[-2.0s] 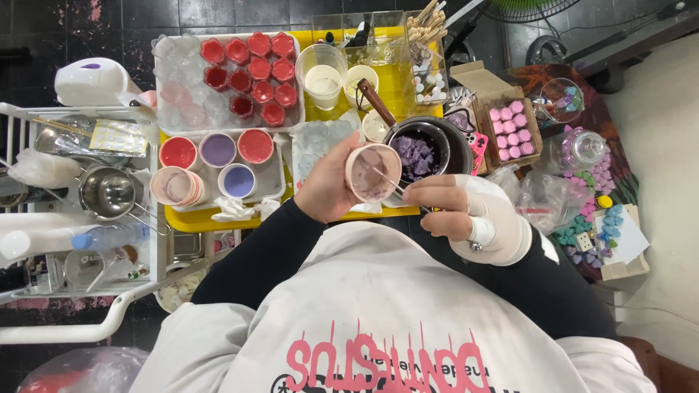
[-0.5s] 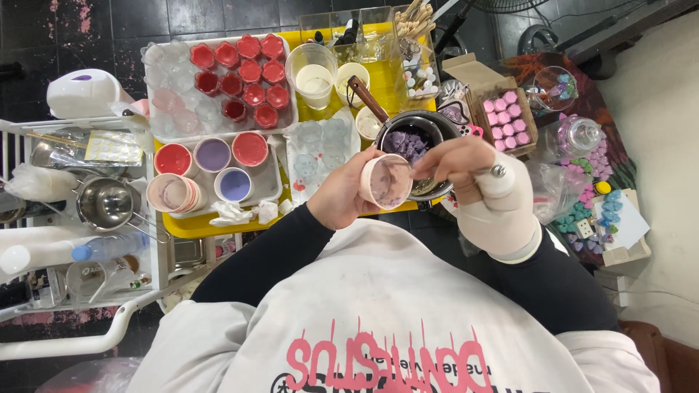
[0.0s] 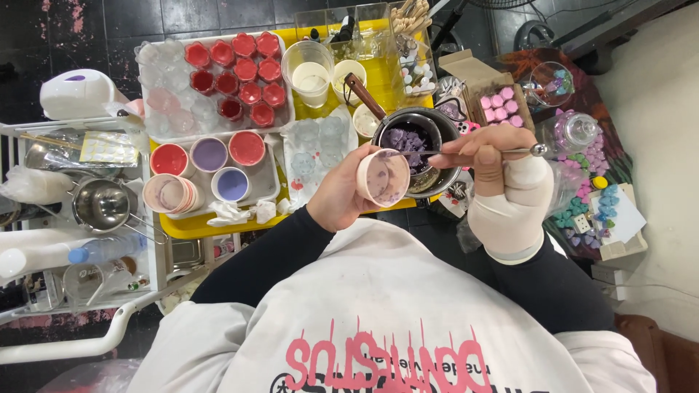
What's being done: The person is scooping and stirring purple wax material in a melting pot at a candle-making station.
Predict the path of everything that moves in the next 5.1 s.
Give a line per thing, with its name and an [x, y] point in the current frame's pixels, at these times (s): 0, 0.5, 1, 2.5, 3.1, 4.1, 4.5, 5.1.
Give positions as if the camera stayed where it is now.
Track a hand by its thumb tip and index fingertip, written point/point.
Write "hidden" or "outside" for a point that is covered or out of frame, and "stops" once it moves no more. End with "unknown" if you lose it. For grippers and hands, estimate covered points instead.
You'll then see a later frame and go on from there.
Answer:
pink paper cup with purple wax residue: [383, 178] [384, 180] [383, 179] [354, 168] [344, 166] [313, 158] [308, 163] [319, 170]
long metal stirring spoon with ball end: [461, 153] [459, 157] [465, 157] [376, 219] [394, 211] [363, 236] [375, 217] [395, 200]
left hand: [365, 146]/[391, 154] [367, 150]/[390, 155] [367, 151]/[390, 157] [330, 140]/[358, 137] [316, 147]/[334, 138] [270, 134]/[303, 135] [262, 138]/[295, 137] [281, 137]/[311, 141]
right hand: [485, 149]/[473, 153] [483, 154]/[470, 159] [486, 155]/[474, 151] [396, 230]/[382, 229] [411, 227]/[401, 222] [390, 268]/[397, 268] [391, 255]/[398, 249] [410, 224]/[412, 225]

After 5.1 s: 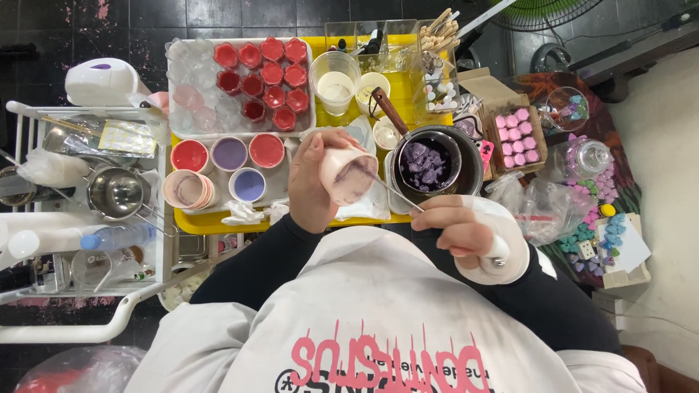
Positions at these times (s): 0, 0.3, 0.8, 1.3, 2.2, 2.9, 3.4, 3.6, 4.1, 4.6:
pink paper cup with purple wax residue: [348, 176] [348, 176] [356, 175] [361, 180] [376, 188] [385, 188] [392, 183] stops
long metal stirring spoon with ball end: [426, 213] [405, 221] [424, 209] [429, 203] [458, 191] [479, 192] [488, 195] [482, 184] [483, 183] [475, 201]
left hand: [315, 140]/[342, 146] [313, 142]/[341, 146] [333, 146]/[361, 143] [343, 151]/[366, 149] [362, 146]/[386, 167] [371, 148]/[390, 163] [377, 148]/[394, 156] stops
right hand: [440, 238]/[441, 239] [424, 249]/[424, 246] [442, 253]/[437, 227] [446, 237]/[445, 215] [493, 225]/[475, 206] [519, 220]/[492, 200] [549, 220]/[514, 201] [513, 192]/[503, 186] [499, 192]/[502, 177] [492, 210]/[498, 198]

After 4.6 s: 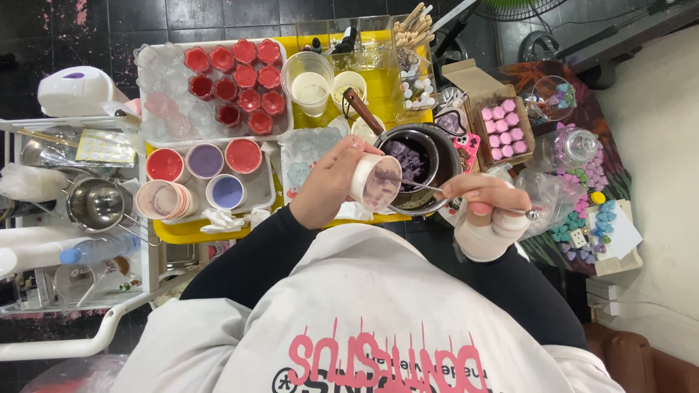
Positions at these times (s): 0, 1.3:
long metal stirring spoon with ball end: [459, 196] [475, 208]
right hand: [476, 205]/[482, 193] [492, 233]/[492, 213]

